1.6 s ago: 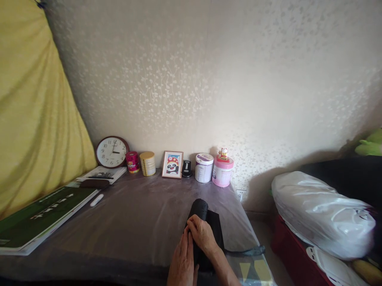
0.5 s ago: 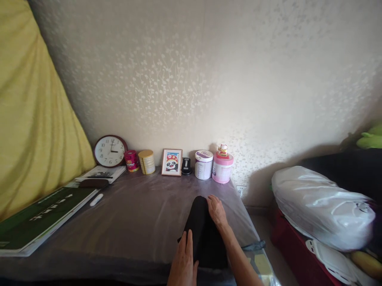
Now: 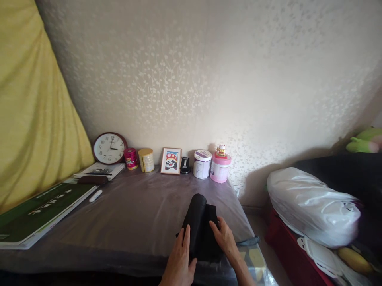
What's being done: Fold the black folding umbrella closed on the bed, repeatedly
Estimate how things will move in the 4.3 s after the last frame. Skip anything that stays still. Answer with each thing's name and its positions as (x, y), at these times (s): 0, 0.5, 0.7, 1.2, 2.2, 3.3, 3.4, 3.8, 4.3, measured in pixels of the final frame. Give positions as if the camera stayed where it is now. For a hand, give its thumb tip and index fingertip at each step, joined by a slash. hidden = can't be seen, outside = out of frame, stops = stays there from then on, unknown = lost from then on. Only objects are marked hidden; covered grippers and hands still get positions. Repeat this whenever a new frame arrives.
left hand: (188, 259)/(188, 227) (184, 261)/(186, 227) (184, 262)/(185, 227) (184, 259)/(182, 223) (183, 255)/(182, 229) (185, 254)/(182, 227) (184, 257)/(181, 226) (182, 260)/(180, 228) (183, 256)/(176, 222)
right hand: (212, 221)/(213, 217) (195, 212)/(195, 207) (192, 213)/(193, 208) (187, 217)/(185, 220) (186, 214)/(181, 217) (206, 217)/(206, 212) (202, 215)/(203, 209) (189, 213)/(190, 207) (184, 216)/(181, 224)

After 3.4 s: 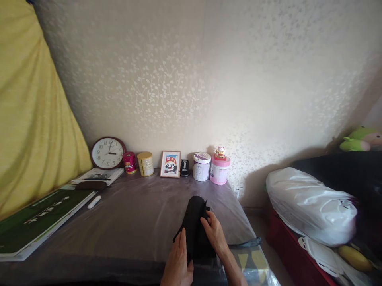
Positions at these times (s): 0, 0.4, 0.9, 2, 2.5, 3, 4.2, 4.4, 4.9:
left hand: (186, 262)/(183, 230) (184, 265)/(181, 232) (185, 261)/(177, 226) (180, 262)/(179, 236) (183, 258)/(179, 233) (185, 256)/(180, 232) (188, 256)/(183, 234) (186, 256)/(182, 233) (185, 252)/(178, 233)
right hand: (203, 218)/(204, 212) (190, 217)/(191, 210) (185, 220)/(182, 228) (186, 211)/(181, 213) (204, 201)/(202, 197) (207, 214)/(207, 212) (182, 235)/(179, 231) (184, 234)/(179, 232) (192, 225)/(193, 214)

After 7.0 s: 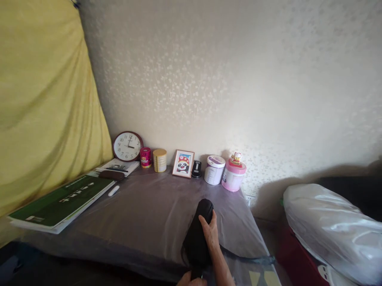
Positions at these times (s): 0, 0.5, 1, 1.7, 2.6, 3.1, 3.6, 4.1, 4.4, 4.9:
black folding umbrella: (199, 236) (203, 235) (207, 233) (210, 232) (215, 236) (216, 239) stops
right hand: (202, 215)/(212, 209) (206, 217)/(211, 213) (211, 218)/(214, 213) (213, 220)/(216, 214) (220, 220)/(215, 218) (219, 223)/(217, 220) (218, 224)/(218, 221) (217, 224)/(217, 222) (219, 224)/(214, 221) (214, 225)/(215, 222)

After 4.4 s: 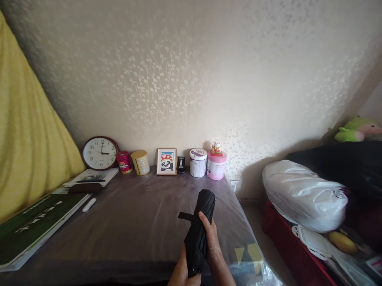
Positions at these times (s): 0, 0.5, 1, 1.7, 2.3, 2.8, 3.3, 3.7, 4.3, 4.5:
black folding umbrella: (199, 229) (200, 228) (199, 227) (194, 226) (195, 225) (193, 229) (192, 229) (195, 227) (185, 225) (185, 225)
left hand: (197, 275)/(191, 235) (183, 274)/(186, 232) (195, 250)/(185, 224) (186, 251)/(190, 225) (184, 252)/(192, 229) (184, 259)/(180, 234) (180, 265)/(181, 231) (178, 266)/(183, 232) (164, 250)/(168, 225) (163, 251)/(167, 222)
right hand: (203, 214)/(199, 211) (198, 215)/(201, 211) (199, 216)/(201, 212) (199, 222)/(196, 222) (192, 218)/(190, 222) (199, 209)/(197, 207) (192, 221)/(184, 215) (215, 221)/(211, 218) (222, 226)/(216, 223) (223, 228)/(216, 225)

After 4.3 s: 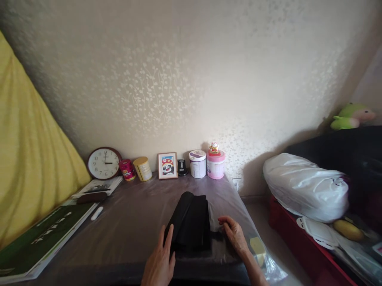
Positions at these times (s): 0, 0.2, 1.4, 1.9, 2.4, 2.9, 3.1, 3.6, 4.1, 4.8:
black folding umbrella: (188, 224) (188, 224) (191, 219) (196, 220) (202, 221) (209, 225) (211, 225) (214, 227) (212, 227) (210, 227)

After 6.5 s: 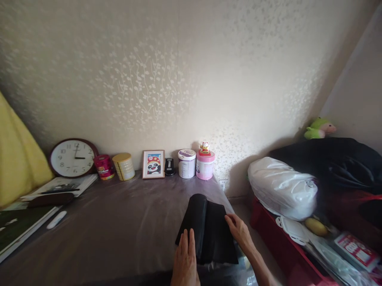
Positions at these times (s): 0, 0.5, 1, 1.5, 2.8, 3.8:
left hand: (186, 272)/(191, 231) (187, 274)/(191, 232) (187, 269)/(188, 237) (187, 263)/(188, 240) (184, 270)/(187, 232) (187, 269)/(186, 231)
right hand: (227, 215)/(225, 216) (210, 210)/(209, 209) (189, 210)/(191, 204) (183, 213)/(182, 208) (188, 204)/(184, 203) (219, 211)/(219, 210)

